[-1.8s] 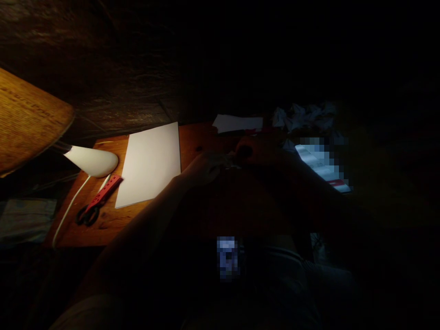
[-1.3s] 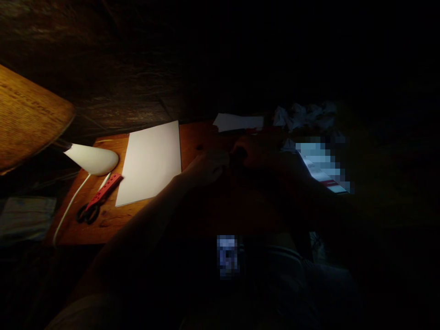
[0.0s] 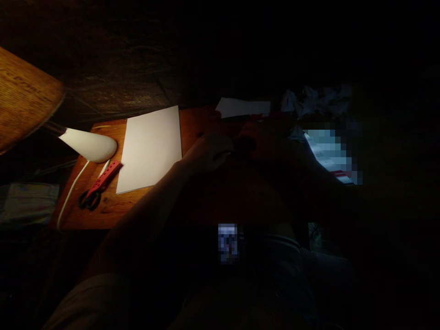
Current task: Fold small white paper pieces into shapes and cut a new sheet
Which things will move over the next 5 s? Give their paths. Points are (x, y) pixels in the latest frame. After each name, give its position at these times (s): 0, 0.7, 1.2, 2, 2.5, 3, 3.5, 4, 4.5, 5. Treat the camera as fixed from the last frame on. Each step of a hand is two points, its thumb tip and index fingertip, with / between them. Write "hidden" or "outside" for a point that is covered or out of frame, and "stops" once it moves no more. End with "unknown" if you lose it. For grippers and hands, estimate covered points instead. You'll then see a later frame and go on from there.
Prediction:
small folded white paper: (232, 150) (232, 153) (232, 152) (237, 143) (240, 143) (239, 142) (236, 144) hidden hidden hidden
right hand: (240, 152)/(234, 144) (242, 151)/(234, 146) (240, 150)/(236, 143) (246, 141)/(245, 140) (243, 142)/(245, 141) (241, 142)/(244, 142) (244, 146)/(239, 145) (244, 148)/(239, 145) (244, 144)/(240, 142) (243, 145)/(239, 148)

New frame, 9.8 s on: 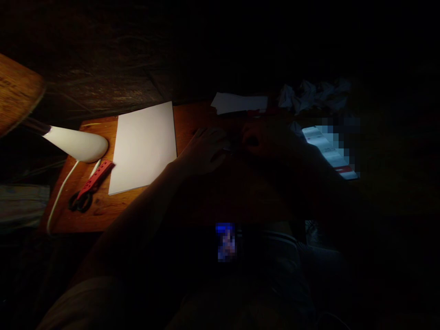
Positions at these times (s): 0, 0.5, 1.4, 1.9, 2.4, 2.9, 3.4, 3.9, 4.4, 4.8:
right hand: (244, 146)/(239, 147) (246, 148)/(242, 151) (243, 150)/(240, 151) (243, 151)/(238, 146) (243, 152)/(238, 148) (247, 153)/(240, 151) (251, 136)/(241, 139) (253, 145)/(244, 149) (251, 147)/(243, 150) (249, 146)/(241, 148)

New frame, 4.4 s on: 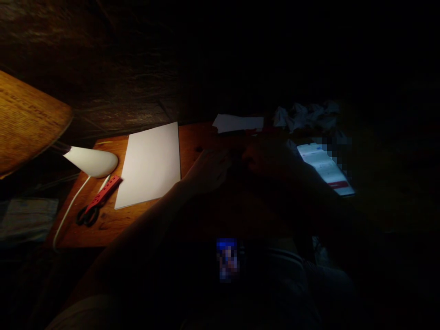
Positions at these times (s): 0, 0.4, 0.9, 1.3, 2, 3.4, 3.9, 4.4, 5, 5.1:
left hand: (222, 171)/(231, 164) (224, 171)/(231, 165) (225, 171)/(231, 166) (225, 168)/(230, 166) (222, 158)/(226, 148) (225, 152)/(224, 151) (227, 154)/(224, 153) stops

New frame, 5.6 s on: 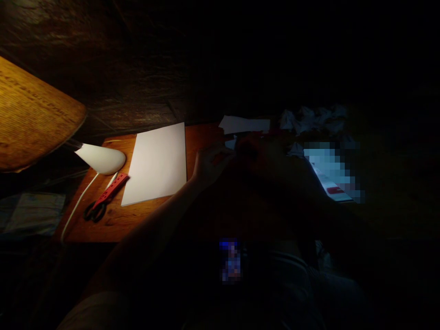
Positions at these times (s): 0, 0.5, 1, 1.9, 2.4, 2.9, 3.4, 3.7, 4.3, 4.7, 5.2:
left hand: (236, 154)/(234, 156) (235, 154)/(234, 156) (234, 156)/(233, 159) (234, 152)/(225, 136) (231, 148)/(225, 150) (234, 151)/(225, 147) (237, 151)/(228, 150) (236, 153)/(229, 152) (237, 156)/(230, 154) (238, 157)/(231, 155) (238, 156)/(226, 149)
right hand: (240, 156)/(235, 150) (240, 153)/(236, 150) (241, 157)/(236, 155) (236, 147)/(242, 134) (235, 150)/(243, 149) (235, 153)/(242, 142) (237, 151)/(237, 150) (236, 152)/(239, 154) (236, 156)/(237, 154) (236, 158)/(238, 155) (235, 154)/(236, 152)

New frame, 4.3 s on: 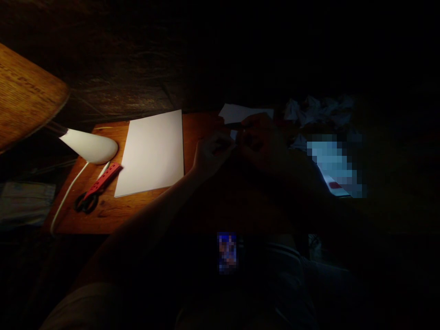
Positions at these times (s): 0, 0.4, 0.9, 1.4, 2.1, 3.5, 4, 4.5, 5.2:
left hand: (238, 147)/(230, 145) (239, 148)/(231, 146) (239, 147)/(226, 140) (238, 144)/(225, 127) (236, 145)/(227, 146) (234, 142)/(222, 148) stops
right hand: (236, 147)/(238, 145) (236, 149)/(238, 146) (235, 145)/(236, 142) (236, 141)/(240, 122) (232, 143)/(244, 141) (233, 145)/(243, 135) (237, 144)/(244, 129) (230, 147)/(242, 131) (226, 148)/(237, 135)

